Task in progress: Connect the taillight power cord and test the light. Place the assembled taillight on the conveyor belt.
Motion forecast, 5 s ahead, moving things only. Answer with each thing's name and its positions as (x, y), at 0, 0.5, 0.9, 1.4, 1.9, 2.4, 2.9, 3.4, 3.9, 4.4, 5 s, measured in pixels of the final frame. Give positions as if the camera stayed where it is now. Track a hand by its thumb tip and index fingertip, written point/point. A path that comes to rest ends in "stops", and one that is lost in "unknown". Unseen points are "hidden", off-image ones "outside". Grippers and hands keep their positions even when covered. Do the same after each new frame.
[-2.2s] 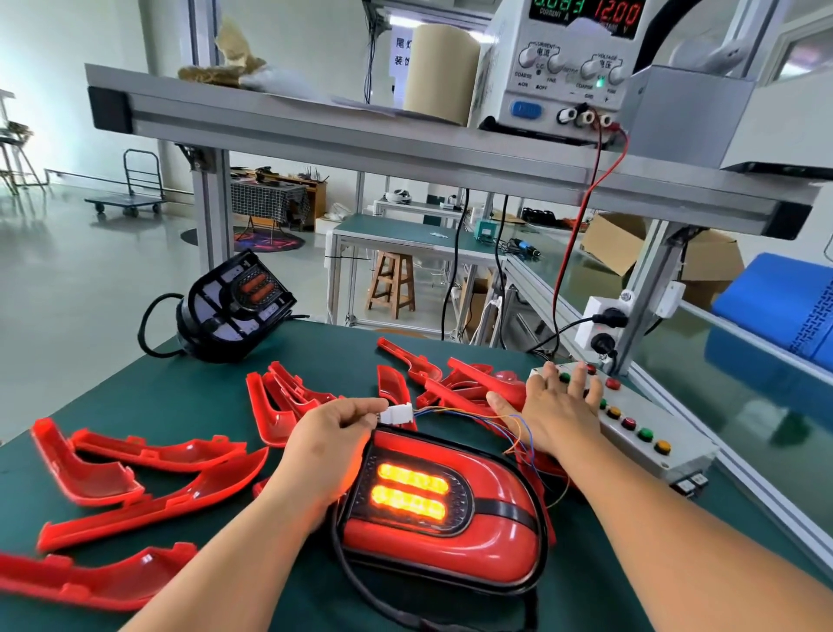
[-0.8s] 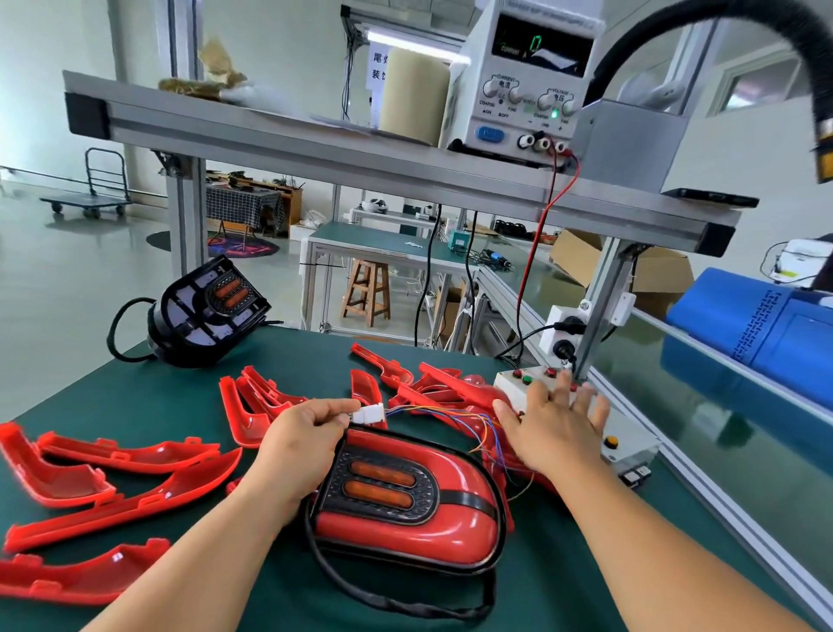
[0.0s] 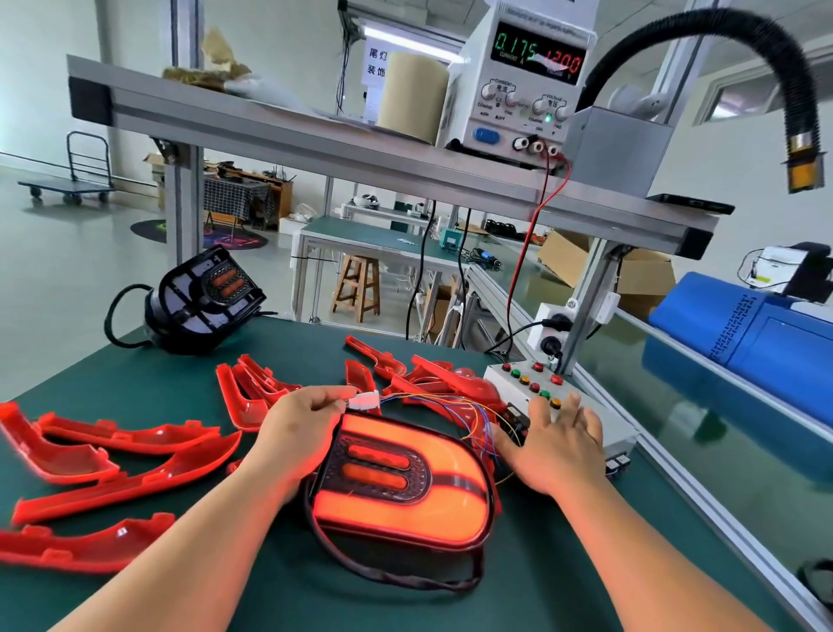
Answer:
assembled red taillight: (401, 483) (401, 483) (401, 483) (401, 483) (401, 483) (403, 473) (411, 406) (403, 416) (382, 408) (372, 401) (550, 383)
white test connector with colored wires: (383, 399) (384, 394) (394, 385) (407, 384) (418, 397) (428, 410) hidden hidden hidden hidden hidden
left hand: (337, 400)/(359, 393) (343, 389)/(356, 376) (351, 383)/(367, 372) (346, 388)/(364, 379) (332, 396)/(342, 384) (331, 395)/(344, 387) (357, 355)/(331, 327) (318, 336)/(347, 355) (364, 381)/(376, 371) (357, 373)/(348, 355) (473, 370)/(488, 355)
right hand: (489, 422)/(534, 400) (497, 392)/(530, 383) (373, 392)/(386, 396) (391, 387)/(387, 369) (399, 421)/(402, 426) (400, 427)/(403, 439) (435, 358)/(427, 382) (428, 367)/(414, 386) (462, 338)/(439, 378) (428, 357)/(394, 371) (587, 371)/(552, 384)

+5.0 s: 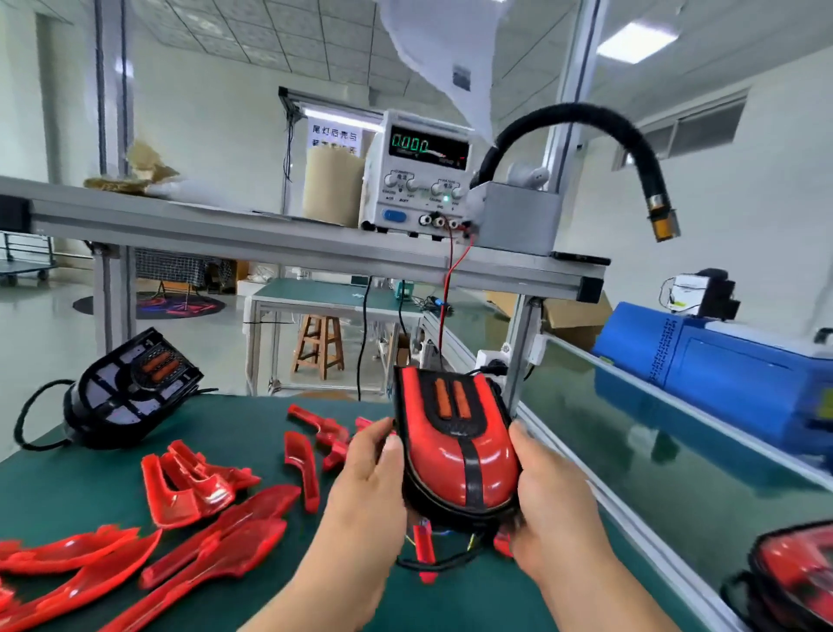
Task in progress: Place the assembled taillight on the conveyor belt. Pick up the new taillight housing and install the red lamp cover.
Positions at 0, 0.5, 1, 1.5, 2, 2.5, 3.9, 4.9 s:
assembled red taillight: (456, 440) (705, 431) (732, 351) (823, 414) outside outside outside hidden
left hand: (388, 436)/(404, 419) (638, 418)/(661, 422) (681, 341)/(697, 343) (719, 382)/(779, 398) outside outside outside (316, 502)/(323, 493)
right hand: (496, 422)/(467, 438) (750, 437)/(746, 429) (765, 360)/(755, 349) outside outside outside outside (308, 510)/(306, 497)

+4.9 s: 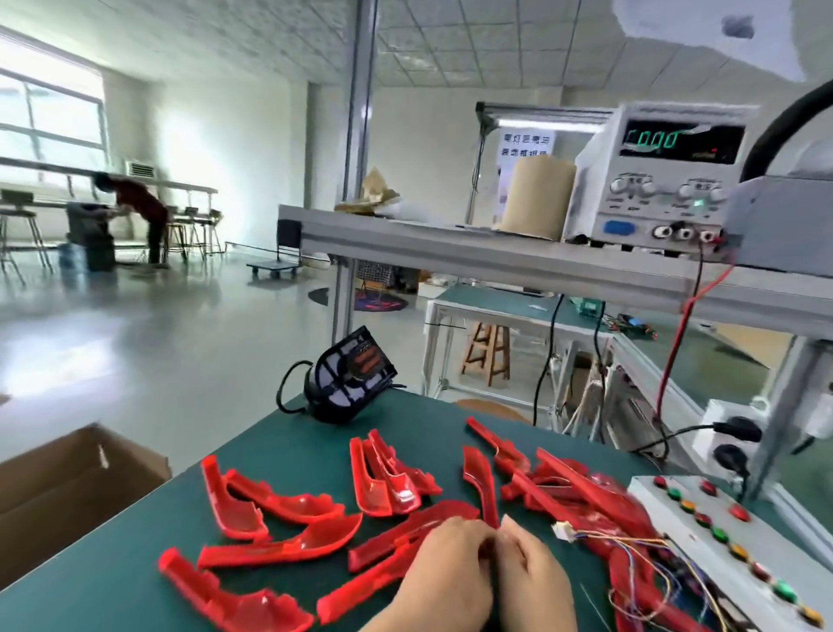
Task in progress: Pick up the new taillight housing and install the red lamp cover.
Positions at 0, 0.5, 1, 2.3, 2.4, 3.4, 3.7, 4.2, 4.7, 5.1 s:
black taillight housing: (354, 369) (354, 369) hidden (473, 452) (480, 464) (497, 607) (499, 624) outside outside outside
red lamp cover: (234, 601) (234, 601) (234, 601) (234, 601) (234, 601) (234, 601) (234, 601) (234, 601) (277, 498) (334, 473)
red lamp cover: (232, 508) (232, 508) (232, 508) (232, 508) (232, 508) (232, 508) (232, 508) (275, 497) (326, 484) (366, 463)
red lamp cover: (286, 503) (286, 503) (286, 503) (286, 503) (286, 503) (286, 503) (286, 503) (286, 503) (372, 477) (393, 457)
red lamp cover: (286, 547) (286, 547) (286, 547) (286, 547) (286, 547) (286, 547) (286, 547) (286, 547) (370, 536) (435, 512)
red lamp cover: (410, 532) (410, 532) (410, 532) (410, 532) (410, 532) (410, 532) (410, 532) (410, 532) (429, 522) (492, 488)

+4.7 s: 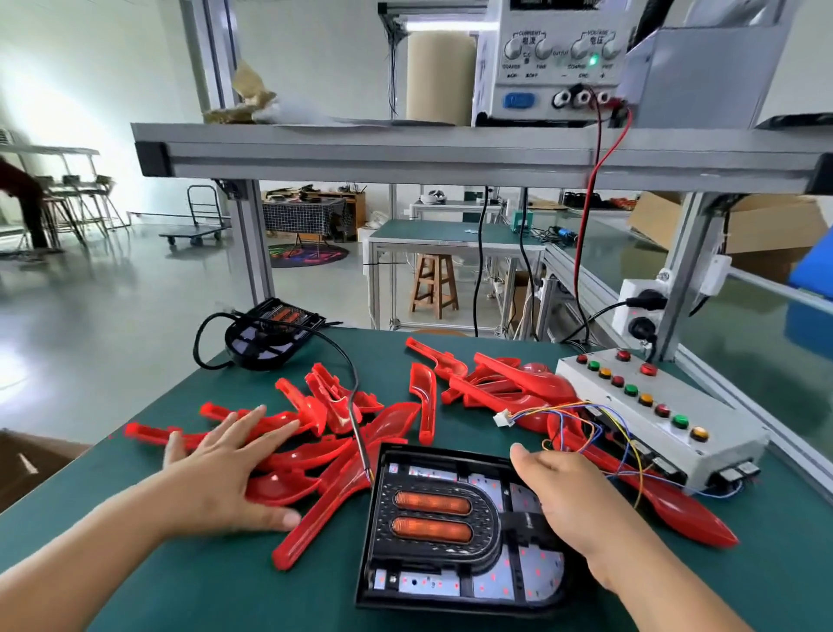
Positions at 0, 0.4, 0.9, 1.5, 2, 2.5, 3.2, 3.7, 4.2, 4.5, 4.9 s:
black taillight housing: (466, 530) (451, 531) (456, 525) (454, 497) (453, 490) (453, 487) (456, 488) (461, 488) (459, 488) (459, 490) (448, 471)
red lamp cover: (332, 498) (332, 498) (360, 479) (274, 389) (576, 563) (568, 631) (537, 610) (492, 564) (474, 568) (464, 553) (430, 527)
red lamp cover: (189, 443) (262, 411) (276, 411) stops
red lamp cover: (254, 422) (296, 394) stops
red lamp cover: (302, 405) (325, 384) (309, 376) stops
red lamp cover: (299, 457) (370, 423) (335, 434) stops
red lamp cover: (371, 437) (432, 395) (437, 399) stops
left hand: (301, 521)/(293, 410) (384, 456)/(358, 383) (350, 482)/(351, 473) (200, 375)/(232, 384) (431, 519)/(463, 485) (438, 526)/(446, 513) (443, 533)/(455, 529) (429, 548)/(441, 518) (433, 542)/(452, 514) (426, 531)/(457, 512) (392, 507)/(407, 475)
right hand: (510, 434)/(522, 482) (500, 440)/(525, 503) (510, 438)/(556, 490) (519, 425)/(526, 470) (511, 423)/(502, 459) (511, 423)/(504, 458) (509, 427)/(501, 454) (501, 428)/(499, 470) (505, 426)/(501, 468) (492, 532)/(494, 428) (494, 517)/(506, 404)

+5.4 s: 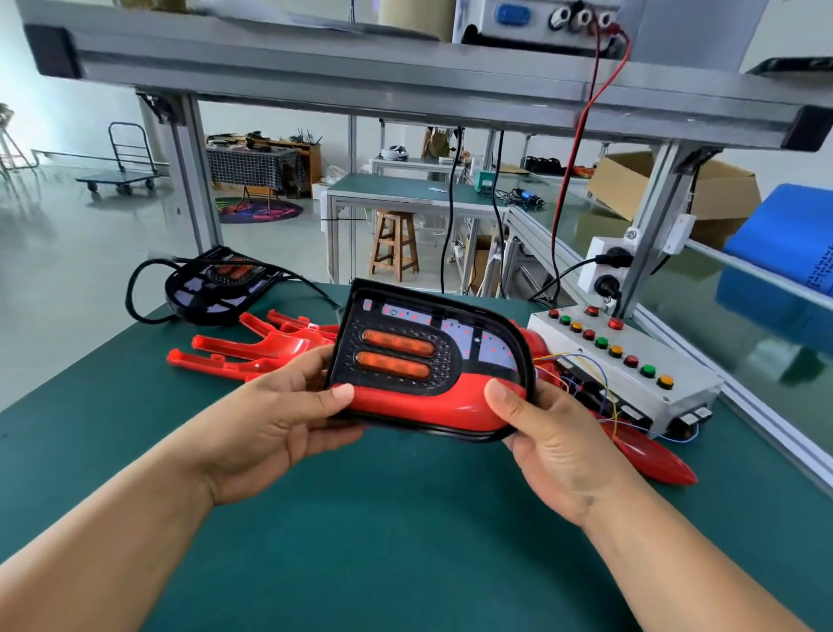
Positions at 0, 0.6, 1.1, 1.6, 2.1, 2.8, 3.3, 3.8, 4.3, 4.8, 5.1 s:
black taillight housing: (429, 361) (429, 380) (423, 397) (410, 453) (410, 459) (409, 455) (409, 454) (426, 449) (413, 446) (431, 447) (421, 448)
red lamp cover: (429, 405) (429, 421) (427, 430) (416, 493) (421, 500) (425, 499) (428, 496) (451, 491) (450, 489) (454, 486) (448, 490)
red lamp cover: (500, 332) (500, 332) (500, 332) (500, 332) (500, 332) (500, 332) (500, 332) (505, 337) (474, 331) (502, 328) (478, 337)
left hand: (350, 399)/(376, 356) (362, 432)/(382, 386) (364, 454)/(377, 395) (327, 507)/(362, 452) (454, 334)/(468, 328) (408, 290)/(422, 281) (425, 333)/(380, 332) (457, 333)/(486, 346) (428, 314)/(446, 321) (499, 355)/(492, 346) (479, 334)/(483, 345)
right hand: (485, 399)/(465, 373) (484, 393)/(470, 374) (483, 397)/(463, 389) (476, 445)/(468, 433) (482, 438)/(473, 418) (482, 430)/(477, 416) (480, 427)/(466, 408) (486, 427)/(476, 408) (481, 423)/(461, 405) (479, 425)/(465, 408) (482, 432)/(466, 400)

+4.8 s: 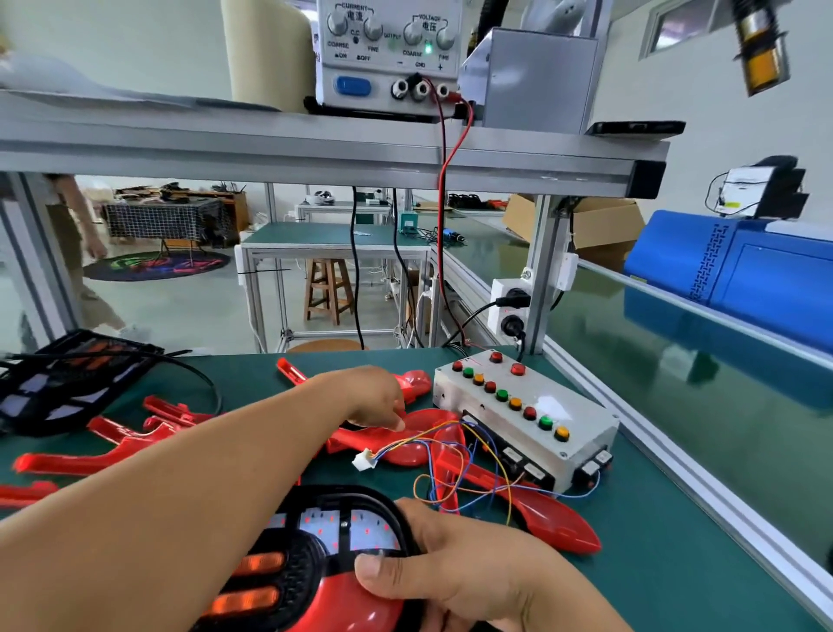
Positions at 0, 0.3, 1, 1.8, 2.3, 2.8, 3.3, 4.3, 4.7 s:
black taillight housing: (312, 563) (298, 570) (279, 591) (271, 602) (262, 599) stops
red lamp cover: (341, 610) (332, 620) outside outside outside stops
red lamp cover: (406, 388) (380, 404) (298, 363) (289, 455) (202, 460) (211, 461) (208, 466) (201, 476) (201, 476)
red lamp cover: (540, 513) (540, 513) (540, 513) (540, 513) (540, 513) (557, 501) (460, 392) (387, 463) (385, 467)
red lamp cover: (91, 460) (91, 460) (91, 460) (91, 460) (91, 460) (91, 460) (91, 460) (132, 453) (129, 446)
left hand: (404, 421)/(399, 409) (379, 402)/(384, 412) (300, 366)/(328, 369) (288, 482)/(306, 413) (199, 475)/(207, 425) (190, 477)/(190, 433) (218, 439)/(259, 428) (120, 475)/(143, 421) (122, 470)/(129, 411)
right hand: (347, 542)/(346, 510) (350, 551)/(344, 500) (347, 564)/(349, 521) (333, 580)/(343, 546) (527, 457)/(551, 482) (572, 504)/(584, 510) (522, 381)/(531, 380) (391, 450)/(391, 426) (386, 465)/(392, 446)

